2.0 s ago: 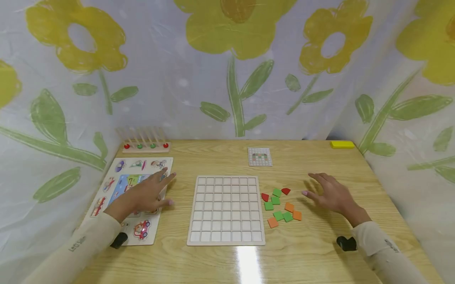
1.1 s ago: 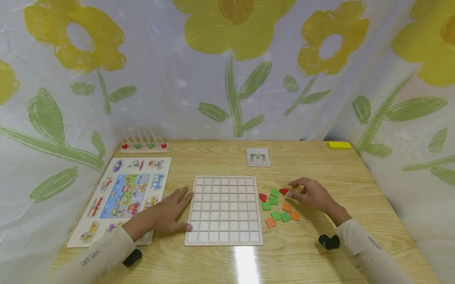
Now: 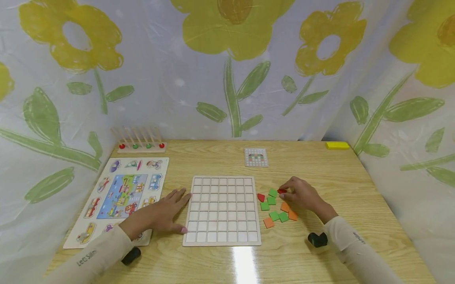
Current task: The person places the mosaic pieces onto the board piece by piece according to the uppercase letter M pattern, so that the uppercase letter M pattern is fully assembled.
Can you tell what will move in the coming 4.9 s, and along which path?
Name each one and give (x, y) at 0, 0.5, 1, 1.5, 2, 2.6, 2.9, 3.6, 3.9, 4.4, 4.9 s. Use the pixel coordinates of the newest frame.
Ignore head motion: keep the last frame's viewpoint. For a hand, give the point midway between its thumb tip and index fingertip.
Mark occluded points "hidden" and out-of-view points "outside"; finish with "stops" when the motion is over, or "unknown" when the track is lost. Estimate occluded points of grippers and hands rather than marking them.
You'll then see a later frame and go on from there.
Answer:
red quarter-circle mosaic tile: (282, 191) (281, 190) (282, 189) (280, 187) (274, 185) (265, 187) (259, 186) (248, 186) (240, 186) (232, 184) (222, 187)
right hand: (274, 192) (275, 191) (274, 191) (272, 189) (263, 188) (256, 188) (250, 187) (239, 187) (232, 188) (226, 184) (217, 188)

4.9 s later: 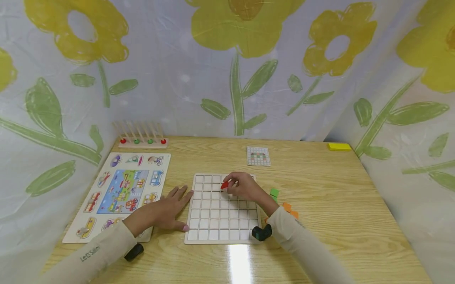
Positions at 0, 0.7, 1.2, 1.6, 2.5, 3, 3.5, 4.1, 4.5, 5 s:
red quarter-circle mosaic tile: (225, 185) (212, 190) (207, 194) stops
right hand: (220, 186) (206, 191) (202, 195) (203, 195) (214, 188) (233, 181) (253, 178) (266, 187) stops

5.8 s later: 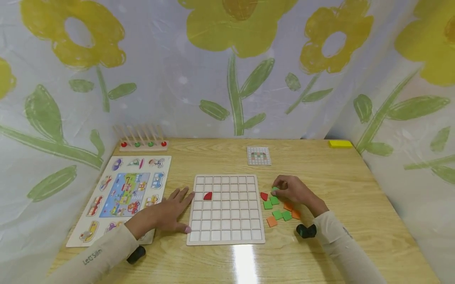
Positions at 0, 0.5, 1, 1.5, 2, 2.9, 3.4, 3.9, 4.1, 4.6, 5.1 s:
green square mosaic tile: (275, 189) (275, 187) (273, 186) (272, 186) (271, 187) (265, 188) (256, 188) (248, 188) (245, 188) (239, 189) (233, 189)
right hand: (267, 190) (265, 188) (264, 186) (264, 186) (262, 187) (256, 188) (249, 188) (242, 187) (239, 188) (233, 188) (227, 188)

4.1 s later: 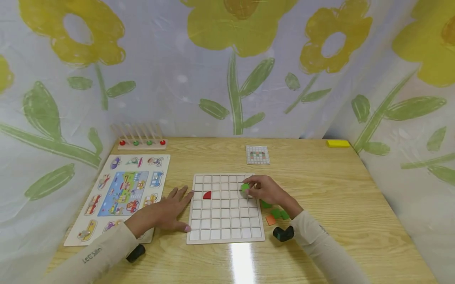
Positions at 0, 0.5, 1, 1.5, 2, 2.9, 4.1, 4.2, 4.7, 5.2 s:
green square mosaic tile: (245, 187) (238, 188) (232, 188) (226, 190) (223, 192) (217, 193) stops
right hand: (238, 187) (233, 187) (226, 187) (220, 189) (217, 192) (212, 193) (212, 195) (212, 193) (222, 187) (240, 185)

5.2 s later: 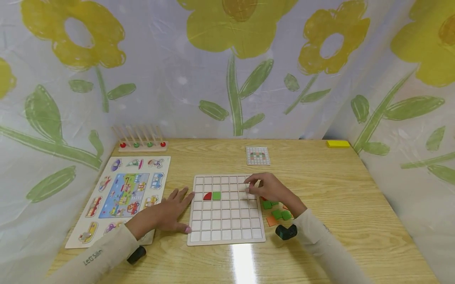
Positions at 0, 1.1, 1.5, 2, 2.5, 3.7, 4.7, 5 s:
orange square mosaic tile: (295, 213) (295, 213) (295, 213) (295, 214) (295, 213) (290, 207) (269, 198) (262, 200)
right hand: (240, 186) (278, 199) (287, 208) (286, 212) (286, 212) (279, 208) (261, 198) (254, 199)

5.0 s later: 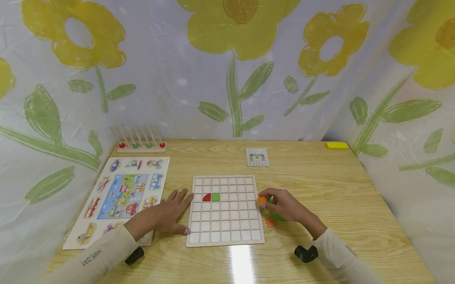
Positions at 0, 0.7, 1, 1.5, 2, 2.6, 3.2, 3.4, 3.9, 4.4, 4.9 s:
orange square mosaic tile: (262, 201) (251, 198) (247, 196) (241, 195) (238, 195) (233, 195) (229, 195) (228, 195) stops
right hand: (254, 200) (244, 197) (240, 195) (235, 194) (231, 195) (227, 195) (224, 195) (223, 194) stops

